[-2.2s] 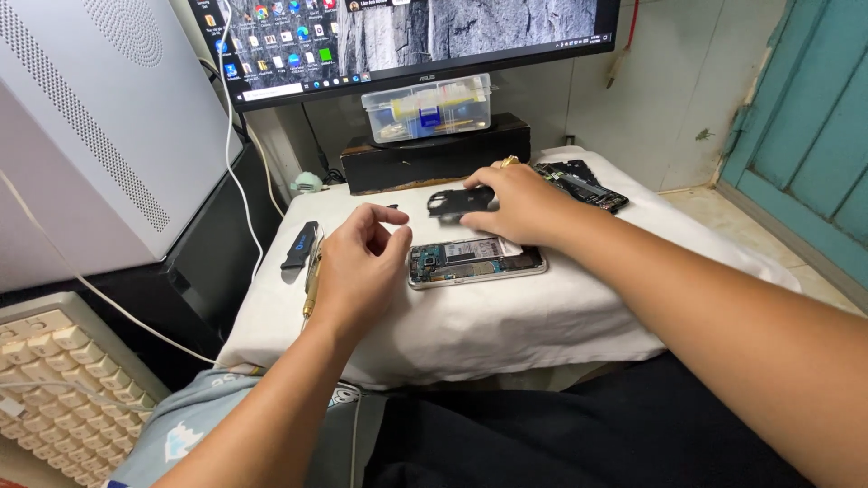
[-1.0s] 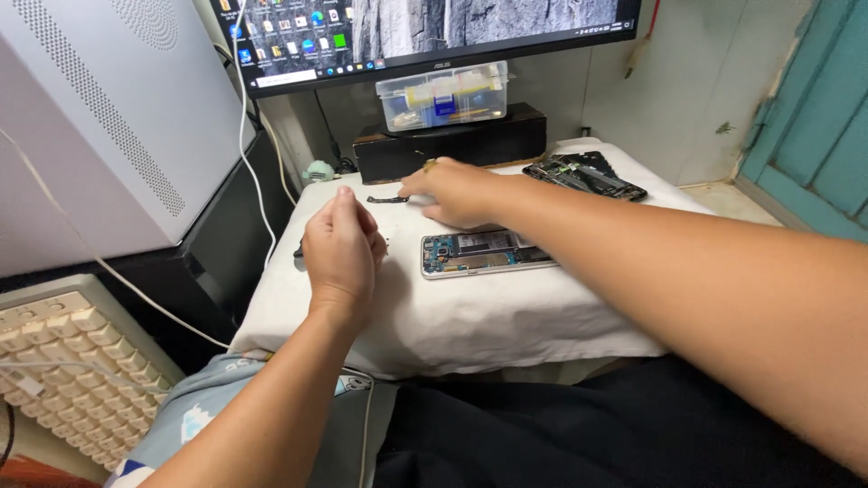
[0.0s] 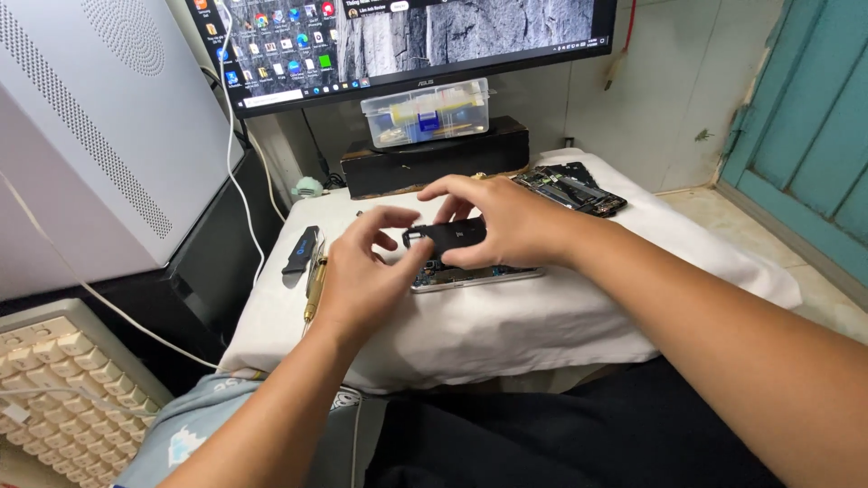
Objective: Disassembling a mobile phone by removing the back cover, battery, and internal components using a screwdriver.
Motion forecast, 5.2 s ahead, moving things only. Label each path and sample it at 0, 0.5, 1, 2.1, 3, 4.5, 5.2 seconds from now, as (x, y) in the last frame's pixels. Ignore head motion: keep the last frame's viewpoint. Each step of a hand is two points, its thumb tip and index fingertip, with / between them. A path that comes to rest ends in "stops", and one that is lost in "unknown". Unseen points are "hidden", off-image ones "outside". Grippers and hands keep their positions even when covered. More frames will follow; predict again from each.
black phone inner cover plate: (448, 239) (464, 240) (452, 243) (459, 256) stops
left hand: (429, 244)/(414, 215) (461, 268)/(439, 233) (440, 266)/(425, 233) (446, 283)/(439, 242) (448, 276)/(442, 263) (437, 268)/(438, 251) (346, 262)/(340, 244)
right hand: (447, 262)/(424, 202) (465, 260)/(442, 209) (502, 254)/(482, 216) (500, 257)/(487, 228) (486, 267)/(478, 249) (473, 273)/(466, 256) (457, 275)/(463, 253)

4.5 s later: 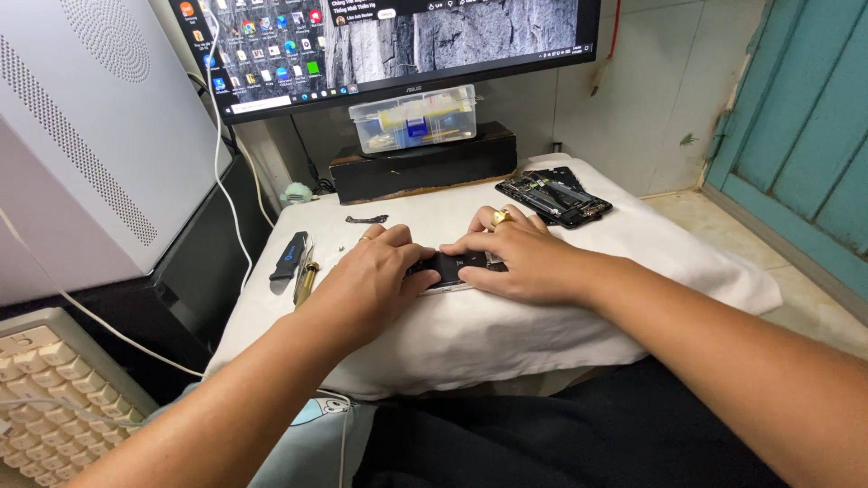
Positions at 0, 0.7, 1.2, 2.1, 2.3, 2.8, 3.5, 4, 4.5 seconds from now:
brass precision screwdriver: (305, 287) (309, 279) (311, 273) (307, 204) (330, 196) (279, 193) (335, 197) (371, 226) (378, 230)
left hand: (426, 272)/(427, 255) (335, 267)/(329, 249) (305, 287)/(285, 301) (321, 202)/(312, 207) (346, 192)/(334, 199) (273, 183)/(270, 188) (343, 193)/(334, 185) (371, 222)/(329, 203) (380, 224)/(341, 204)

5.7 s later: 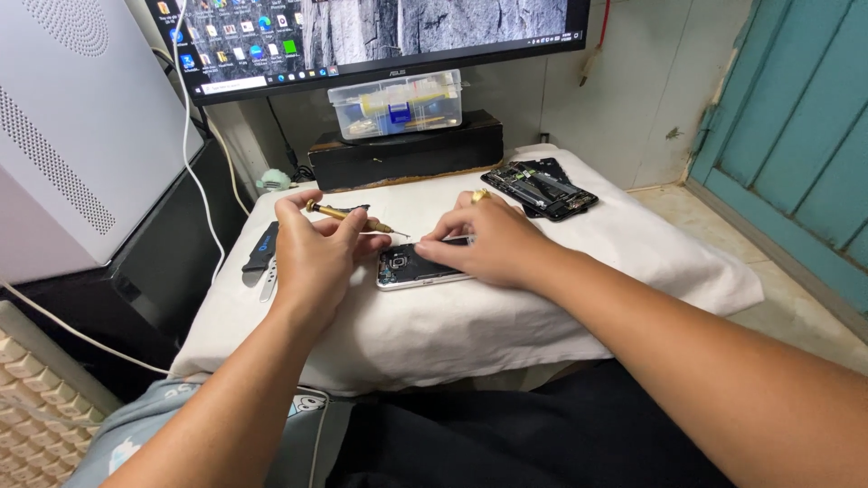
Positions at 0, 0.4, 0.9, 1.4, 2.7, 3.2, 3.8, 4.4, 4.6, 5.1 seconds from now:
brass precision screwdriver: (357, 220) (369, 221) (371, 220) (371, 222) (368, 218) (367, 200) (371, 198) (385, 200) (388, 199) (396, 198)
left hand: (359, 210)/(317, 192) (373, 210)/(330, 190) (378, 211)/(339, 193) (376, 210)/(337, 192) (372, 213)/(331, 184) (369, 194)/(331, 142) (375, 198)/(344, 144) (393, 200)/(375, 142) (394, 199)/(380, 142) (405, 193)/(397, 141)
right hand: (419, 251)/(431, 248) (407, 251)/(425, 246) (416, 245)/(423, 243) (415, 249)/(429, 245) (397, 269)/(420, 237) stops

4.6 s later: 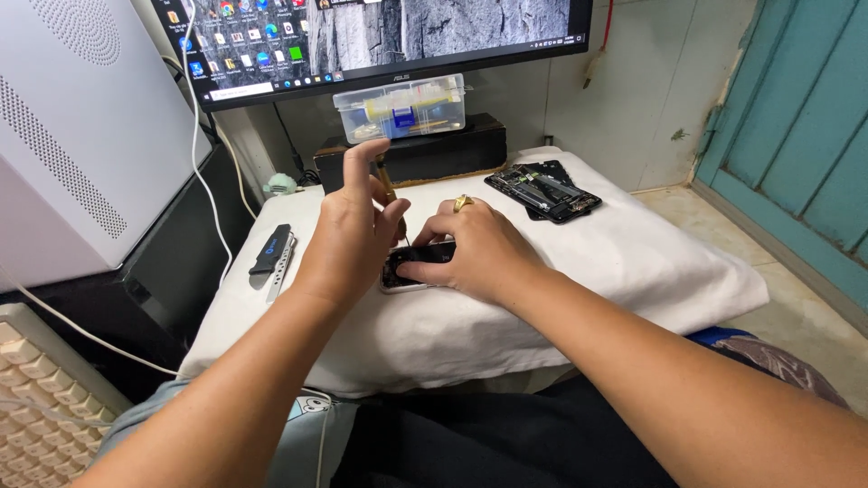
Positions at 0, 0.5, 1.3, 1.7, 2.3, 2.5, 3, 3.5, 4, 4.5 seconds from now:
brass precision screwdriver: (392, 201) (400, 200) (398, 200) (401, 200) (399, 200) (390, 201) (304, 222) (290, 228) (296, 229) (292, 213)
small curved black plastic bracket: (353, 213) (353, 213) (353, 213) (353, 213) (353, 213) (353, 213) (353, 213) (353, 213) (356, 217) (326, 223)
left hand: (398, 201)/(384, 145) (409, 195)/(401, 144) (399, 192)/(395, 147) (399, 189)/(399, 146) (408, 202)/(399, 147) (397, 200)/(384, 143) (299, 216)/(255, 183) (279, 221)/(237, 196) (286, 220)/(246, 192) (316, 213)/(325, 226)
right hand: (399, 276)/(419, 251) (398, 275)/(419, 252) (400, 275)/(420, 252) (399, 276)/(419, 252) (399, 275)/(417, 250) (400, 273)/(416, 249) (403, 270)/(418, 242) (403, 249)/(415, 246) (370, 220)/(371, 215) (338, 241)/(342, 239)

